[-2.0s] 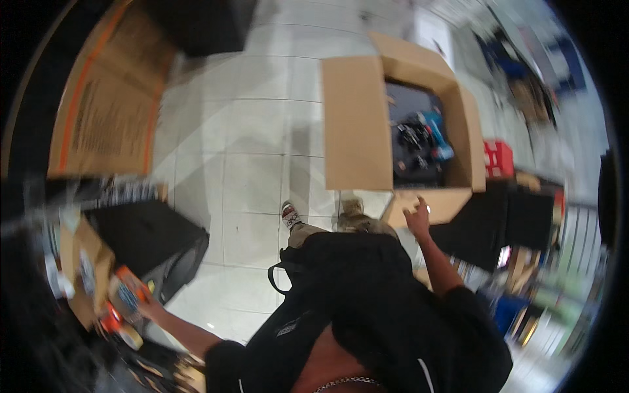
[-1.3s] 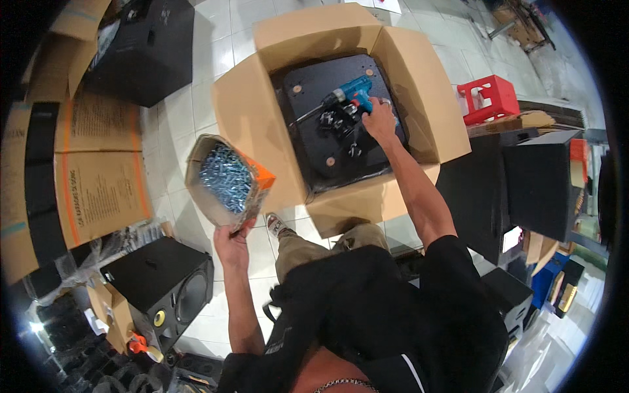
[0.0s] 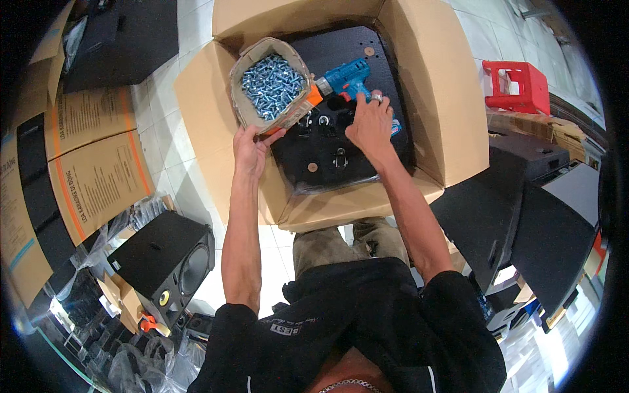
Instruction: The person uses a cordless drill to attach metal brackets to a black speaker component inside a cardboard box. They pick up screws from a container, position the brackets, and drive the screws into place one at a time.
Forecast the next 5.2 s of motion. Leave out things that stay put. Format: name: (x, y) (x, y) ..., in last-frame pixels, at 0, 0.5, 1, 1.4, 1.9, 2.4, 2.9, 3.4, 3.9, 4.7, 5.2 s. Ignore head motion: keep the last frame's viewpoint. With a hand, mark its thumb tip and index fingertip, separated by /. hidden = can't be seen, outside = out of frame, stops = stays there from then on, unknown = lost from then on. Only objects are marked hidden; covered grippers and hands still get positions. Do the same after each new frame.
small cardboard box of screws: (272, 85) (279, 73) (296, 57) (290, 58) (345, 77) (343, 86) stops
blue cordless drill: (352, 81) (366, 85) (396, 107) (404, 116) (427, 117) (418, 115) (427, 131) (409, 137) (494, 150) (489, 220) (486, 214)
black caster wheel with metal bracket: hidden (360, 122) (382, 145) (393, 156) (414, 167) (403, 163) (411, 188) (387, 195) (360, 168) (375, 145) (380, 152)
left hand: (258, 125)/(264, 114) (265, 105)/(271, 95) (281, 85)/(285, 76) (276, 89)/(279, 77) (324, 98)/(317, 92) (330, 103)/(308, 90) (314, 177)/(297, 163) (379, 184)/(375, 169) (360, 152)/(360, 147) (380, 152)/(377, 131) (378, 158)/(384, 144)
right hand: (357, 122)/(363, 100) (355, 111)/(388, 90) (377, 134)/(414, 121) (390, 146)/(409, 132) (411, 151)/(423, 136) (401, 149)/(416, 134) (409, 173)/(422, 151) (395, 162)/(405, 152) (467, 159)/(468, 155) (466, 227)/(466, 223) (464, 222)/(464, 222)

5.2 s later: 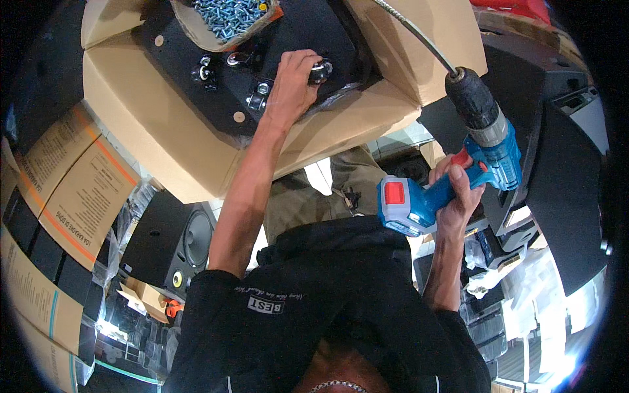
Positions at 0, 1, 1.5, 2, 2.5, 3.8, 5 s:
blue cordless drill: (491, 157) (482, 148) (481, 147) (478, 145) (479, 142) (472, 171) (462, 161)
left hand: (321, 79)/(321, 58) (322, 79)/(324, 58) (325, 78)/(322, 57) (326, 78)/(321, 59) (320, 86)/(306, 65) (239, 13)/outside (204, 6)/outside
right hand: (455, 163)/(457, 159) (451, 155)/(448, 152) (445, 157)/(452, 141) (443, 154)/(447, 138) (444, 150)/(448, 136) (444, 184)/(442, 162) (432, 178)/(434, 151)

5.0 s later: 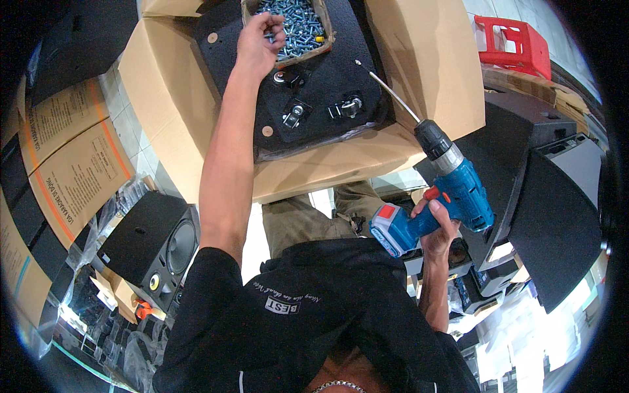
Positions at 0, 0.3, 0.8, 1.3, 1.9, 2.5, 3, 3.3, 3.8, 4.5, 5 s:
blue cordless drill: (458, 191) (456, 193) (454, 193) (452, 213) (447, 233) (427, 234) (419, 209) (419, 202) (417, 190) (419, 184) (433, 181)
silver screw: hidden hidden hidden (316, 86) (344, 122) (364, 122) (367, 116) (370, 114) (373, 114) (362, 111) (363, 111)
left hand: (269, 19)/(283, 18) (300, 39)/(293, 29) (287, 35)/(280, 30) (314, 74)/(323, 83) (331, 116)/(344, 121) (358, 120)/(369, 126) (363, 116)/(373, 116) (365, 116)/(373, 115) (369, 117)/(376, 116) (354, 134)/(363, 129) (336, 118)/(346, 128)
right hand: (434, 202)/(436, 182) (433, 205)/(434, 187) (424, 205)/(429, 186) (417, 223)/(429, 203) (421, 245)/(429, 232) (420, 240)/(437, 206) (414, 218)/(430, 178) (414, 216)/(430, 172) (411, 206)/(425, 158) (409, 197)/(422, 150) (415, 197)/(436, 155)

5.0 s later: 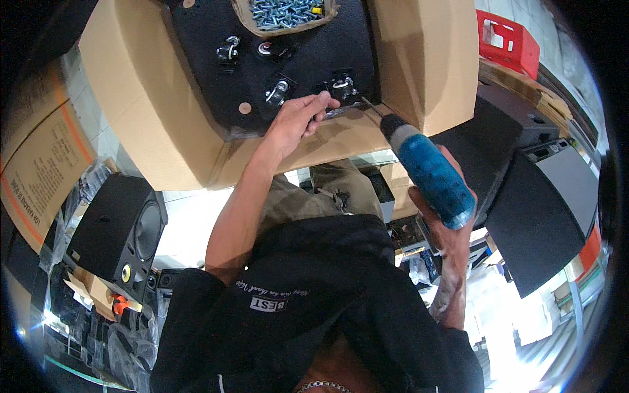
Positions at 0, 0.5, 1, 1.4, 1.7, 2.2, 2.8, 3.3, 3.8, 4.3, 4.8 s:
blue cordless drill: (430, 175) (468, 200) (471, 192) (465, 173) (433, 153) (423, 144) (418, 139) (418, 135) (418, 130) (429, 134) (478, 164)
silver screw: (323, 94) (329, 75) (335, 82) (347, 73) (352, 71) (352, 71) (349, 72) (332, 73) stops
left hand: (326, 97)/(334, 108) (322, 65)/(338, 73) (326, 70)/(336, 79) (341, 66)/(339, 66) (344, 64)/(343, 67) (344, 66)/(345, 68) (341, 67)/(343, 68) (335, 53)/(343, 56) (327, 58)/(333, 51) (335, 62)/(342, 60) (330, 52)/(341, 57)
right hand: (411, 190)/(435, 148) (427, 218)/(461, 174) (429, 215)/(459, 170) (433, 190)/(465, 145) (410, 172)/(431, 117) (402, 163)/(418, 106) (402, 160)/(413, 101) (401, 156)/(410, 99) (400, 150)/(407, 95) (404, 156)/(421, 99) (443, 183)/(480, 134)

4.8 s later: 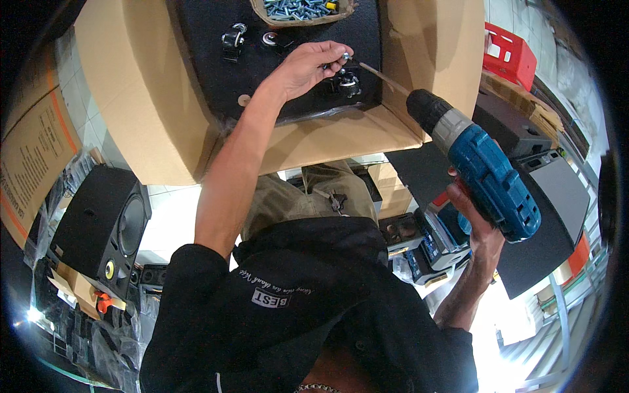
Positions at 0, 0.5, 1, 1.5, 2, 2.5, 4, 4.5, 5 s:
blue cordless drill: (484, 172) (484, 161) (455, 157) (447, 148) (444, 144) (445, 141) (438, 150) (432, 158) (428, 152)
silver screw: (346, 57) (356, 56) (362, 71) (362, 72) (360, 72) (356, 69) (360, 72) (354, 70) (354, 70)
left hand: (341, 48)/(351, 54) (356, 50)/(361, 54) (362, 65)/(364, 68) (361, 65)/(362, 67) (363, 66)/(363, 64) (336, 80)/(336, 79) (487, 193)/(474, 155) (482, 214)/(476, 174) (471, 199)/(470, 167)
right hand: (450, 188)/(486, 143) (448, 180)/(476, 141) (429, 173)/(455, 129) (420, 166)/(445, 116) (417, 160)/(441, 110) (419, 157)/(439, 109) (435, 168)/(432, 136) (432, 180)/(440, 160) (428, 176)/(435, 152)

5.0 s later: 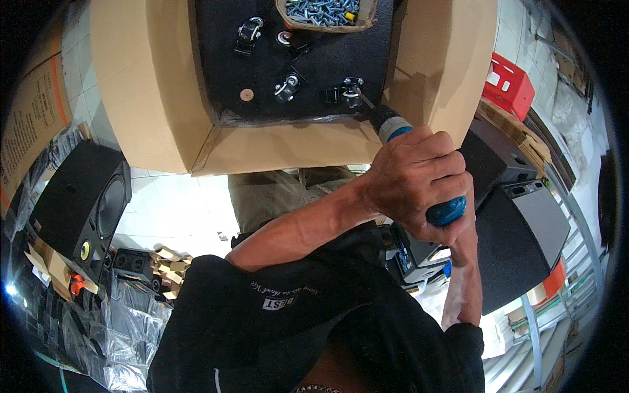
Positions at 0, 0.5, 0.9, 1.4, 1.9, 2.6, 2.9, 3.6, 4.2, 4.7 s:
blue cordless drill: (423, 170) (420, 159) (411, 169) (414, 159) (427, 190) (421, 196) (421, 198) (427, 204) (424, 190) (420, 187)
left hand: (458, 217)/(461, 188) (469, 217)/(460, 167) (456, 217)/(447, 174) (446, 195)/(433, 148) (345, 119)/(337, 116) (338, 118)/(333, 93) (340, 116)/(335, 86) (420, 206)/(425, 172) (445, 256)/(454, 205) (450, 236)/(450, 198)
right hand: (420, 192)/(428, 170) (422, 176)/(427, 157) (418, 174)/(414, 124) (416, 170)/(403, 115) (414, 207)/(432, 151) (407, 203)/(426, 166) (401, 208)/(425, 169) (406, 216)/(426, 171) (413, 210)/(421, 181) (406, 212)/(413, 196)

